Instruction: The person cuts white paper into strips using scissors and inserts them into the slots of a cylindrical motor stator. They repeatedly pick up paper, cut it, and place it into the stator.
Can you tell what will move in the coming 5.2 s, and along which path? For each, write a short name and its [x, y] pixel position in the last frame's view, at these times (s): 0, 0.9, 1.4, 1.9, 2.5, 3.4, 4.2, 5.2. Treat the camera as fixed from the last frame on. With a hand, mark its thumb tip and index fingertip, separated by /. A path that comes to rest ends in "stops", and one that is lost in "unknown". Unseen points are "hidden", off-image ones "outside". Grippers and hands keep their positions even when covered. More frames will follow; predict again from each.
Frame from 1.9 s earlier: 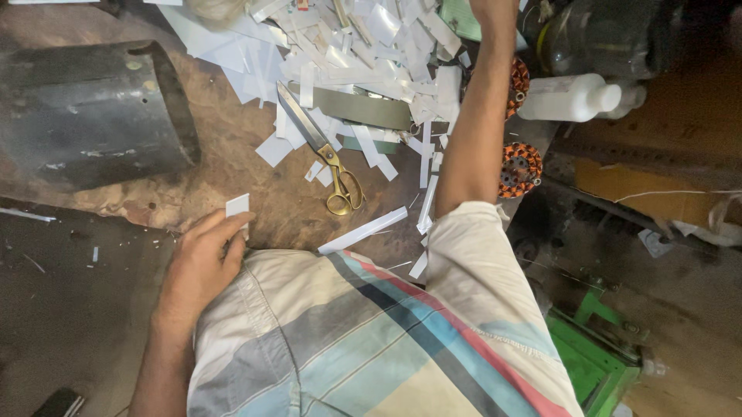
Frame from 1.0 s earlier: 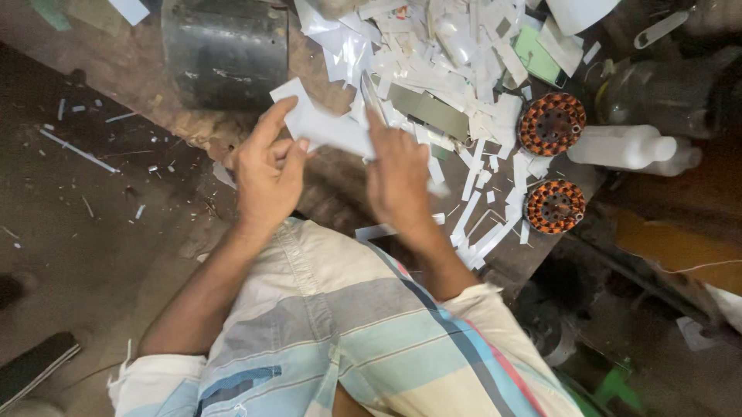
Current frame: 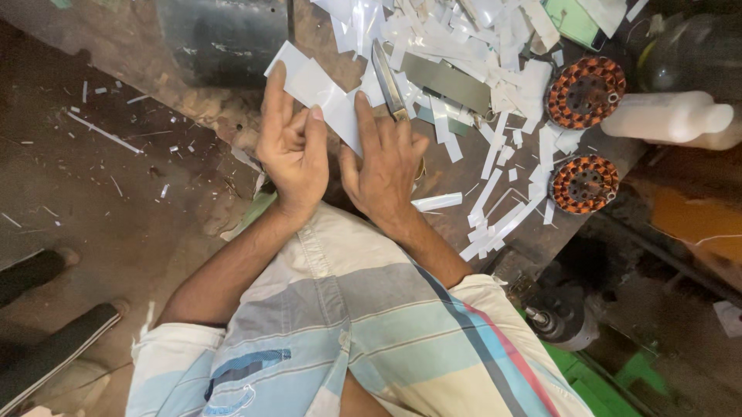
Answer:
small folded white paper piece: [296, 73] [253, 86] [265, 105] [278, 99] [291, 25] [264, 94] [275, 144] [208, 191]
wide glossy white paper sheet: hidden hidden hidden hidden hidden hidden [311, 197] [274, 207]
long straight white paper strip: [340, 114] [452, 0] [493, 1] stops
curled white paper strip: hidden hidden hidden outside [357, 101] hidden hidden hidden
left hand: [315, 114]/[276, 72] [267, 112]/[255, 86] [272, 127]/[266, 104] [280, 120]/[278, 98] [314, 70]/[305, 35] [275, 119]/[269, 96] [284, 162]/[283, 158] [222, 205]/[219, 199]
right hand: [345, 151]/[364, 93] [445, 54]/[474, 4] unknown

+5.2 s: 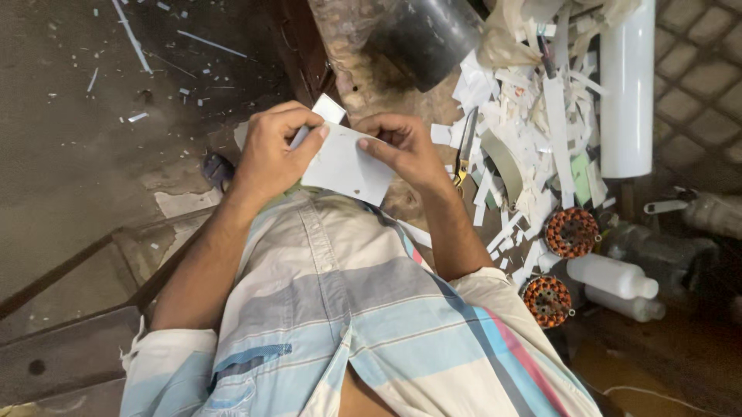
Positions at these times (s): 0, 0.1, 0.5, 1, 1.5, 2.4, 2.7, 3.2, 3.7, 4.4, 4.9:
small folded white paper piece: [323, 115] [326, 119] [333, 139] [333, 155] [332, 146] [348, 154] [350, 157] [330, 168] [315, 165] [332, 163] [319, 157]
wide glossy white paper sheet: [350, 166] [346, 165] [351, 191] [367, 184] [366, 187] [353, 204] [355, 208] [341, 218] [333, 221] [335, 210] [327, 208]
left hand: [324, 132]/[322, 127] [325, 131]/[323, 129] [335, 156]/[334, 153] [324, 168]/[334, 160] [336, 167]/[338, 155] [352, 177]/[351, 171] [350, 181]/[350, 175] [333, 188]/[332, 181] [321, 180]/[316, 178] [330, 182]/[331, 174] [319, 177]/[321, 171]
right hand: [361, 147]/[356, 137] [360, 147]/[354, 135] [351, 156]/[346, 153] [361, 154]/[371, 137] [355, 158]/[365, 141] [362, 177]/[361, 174] [361, 181]/[358, 179] [345, 192]/[345, 186] [333, 192]/[328, 185] [330, 190]/[327, 188] [332, 183]/[331, 183]

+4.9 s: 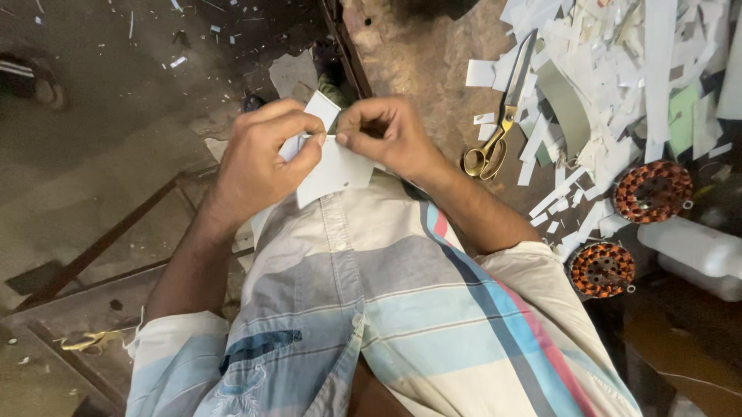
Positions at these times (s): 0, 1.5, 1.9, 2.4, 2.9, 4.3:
small folded white paper piece: [319, 114] [310, 105] [314, 112] [319, 106] [319, 104] [242, 70]
wide glossy white paper sheet: [335, 171] [327, 165] [329, 160] [330, 155] [329, 147] [367, 86]
left hand: [320, 137]/[322, 130] [308, 137]/[308, 127] [313, 140]/[317, 130] [315, 134]/[317, 129] [312, 137]/[319, 130] [265, 99]/[265, 93]
right hand: [342, 140]/[341, 140] [342, 133]/[341, 131] [341, 138]/[337, 136] [341, 132]/[336, 132] [346, 130]/[344, 129] [411, 65]/[408, 63]

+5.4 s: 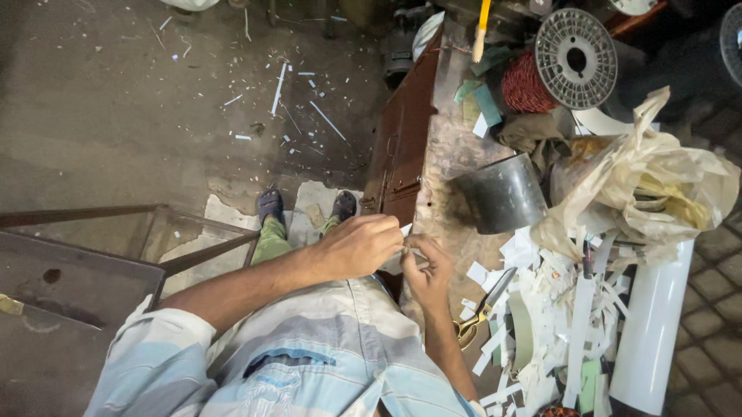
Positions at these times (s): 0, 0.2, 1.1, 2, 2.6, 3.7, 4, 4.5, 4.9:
small folded white paper piece: [405, 231] [376, 195] [405, 254] [420, 268] [447, 279] [449, 280] [446, 279] [442, 277] [441, 266]
wide glossy white paper sheet: [393, 262] [389, 226] [454, 247] [456, 257] [462, 251] [467, 250] [462, 250] [460, 250] [455, 239]
left hand: [397, 249]/[391, 245] [375, 219]/[371, 219] [407, 254]/[412, 249] [414, 259]/[421, 251] [430, 273]/[434, 259] [429, 269]/[435, 259] [426, 268]/[431, 259] [424, 266]/[426, 259] [423, 256]/[425, 250]
right hand: [410, 253]/[408, 247] [448, 252]/[445, 248] [450, 264]/[470, 269] [448, 289]/[469, 283] [451, 283]/[513, 282] [454, 285]/[523, 286] [451, 285]/[519, 285] [452, 287]/[509, 280] [447, 287]/[496, 269]

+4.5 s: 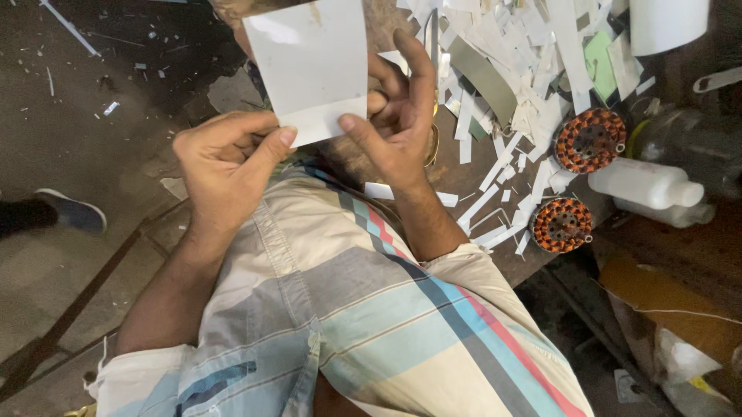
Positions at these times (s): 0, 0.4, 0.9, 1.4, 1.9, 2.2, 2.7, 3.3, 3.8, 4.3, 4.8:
small folded white paper piece: [322, 120] [312, 105] [289, 69] [290, 85] [289, 84] [280, 85] [278, 75] [303, 89] [322, 116] [314, 122] [314, 123]
wide glossy white paper sheet: [311, 65] [296, 54] [300, 85] [297, 108] [297, 116] [289, 122] [289, 116] [311, 126] [322, 103] [311, 103] [308, 101]
brass-handled scissors: [434, 93] [434, 93] [434, 93] [434, 93] [434, 93] [434, 93] [435, 92] [383, 37] [426, 41] [403, 32] [398, 32]
left hand: [288, 131]/[283, 120] [278, 119]/[276, 107] [249, 80]/[244, 61] [249, 94]/[238, 62] [248, 98]/[234, 68] [244, 99]/[233, 72] [239, 87]/[229, 60] [265, 100]/[252, 71] [291, 133]/[283, 94] [287, 136]/[280, 110] [284, 138]/[281, 119]
right hand: [346, 116]/[406, 39] [344, 121]/[381, 39] [327, 131]/[346, 38] [317, 121]/[325, 38] [323, 111]/[321, 61] [354, 97]/[351, 60] [427, 134]/[439, 110] [356, 126]/[366, 107] [362, 99]/[384, 85] [346, 107]/[365, 90] [344, 109]/[363, 86]

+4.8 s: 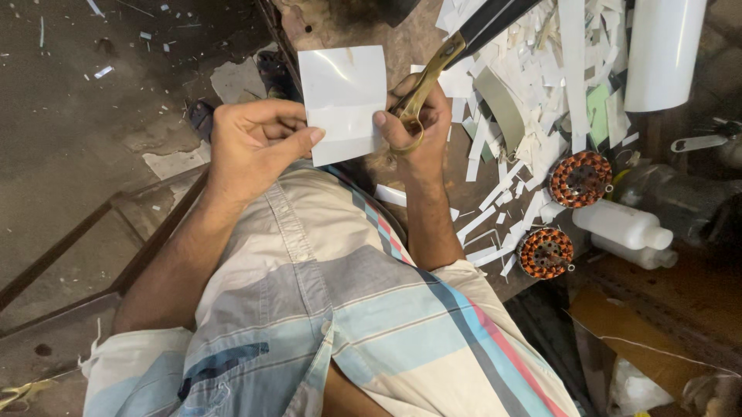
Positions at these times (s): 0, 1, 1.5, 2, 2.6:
small folded white paper piece: [345, 123] [322, 64] [333, 95] [347, 132] [341, 133]
wide glossy white paper sheet: [344, 101] [319, 49] [337, 64] [352, 86] [346, 87]
brass-handled scissors: [449, 53] [367, 135] [403, 85] [442, 42] [422, 56]
left hand: [315, 132]/[315, 113] [285, 74]/[282, 69] [299, 98]/[295, 74] [316, 137]/[316, 119] [308, 135]/[308, 119]
right hand: [376, 115]/[397, 96] [390, 195]/[361, 172] [393, 131]/[382, 119] [389, 83]/[410, 76] [385, 82]/[402, 75]

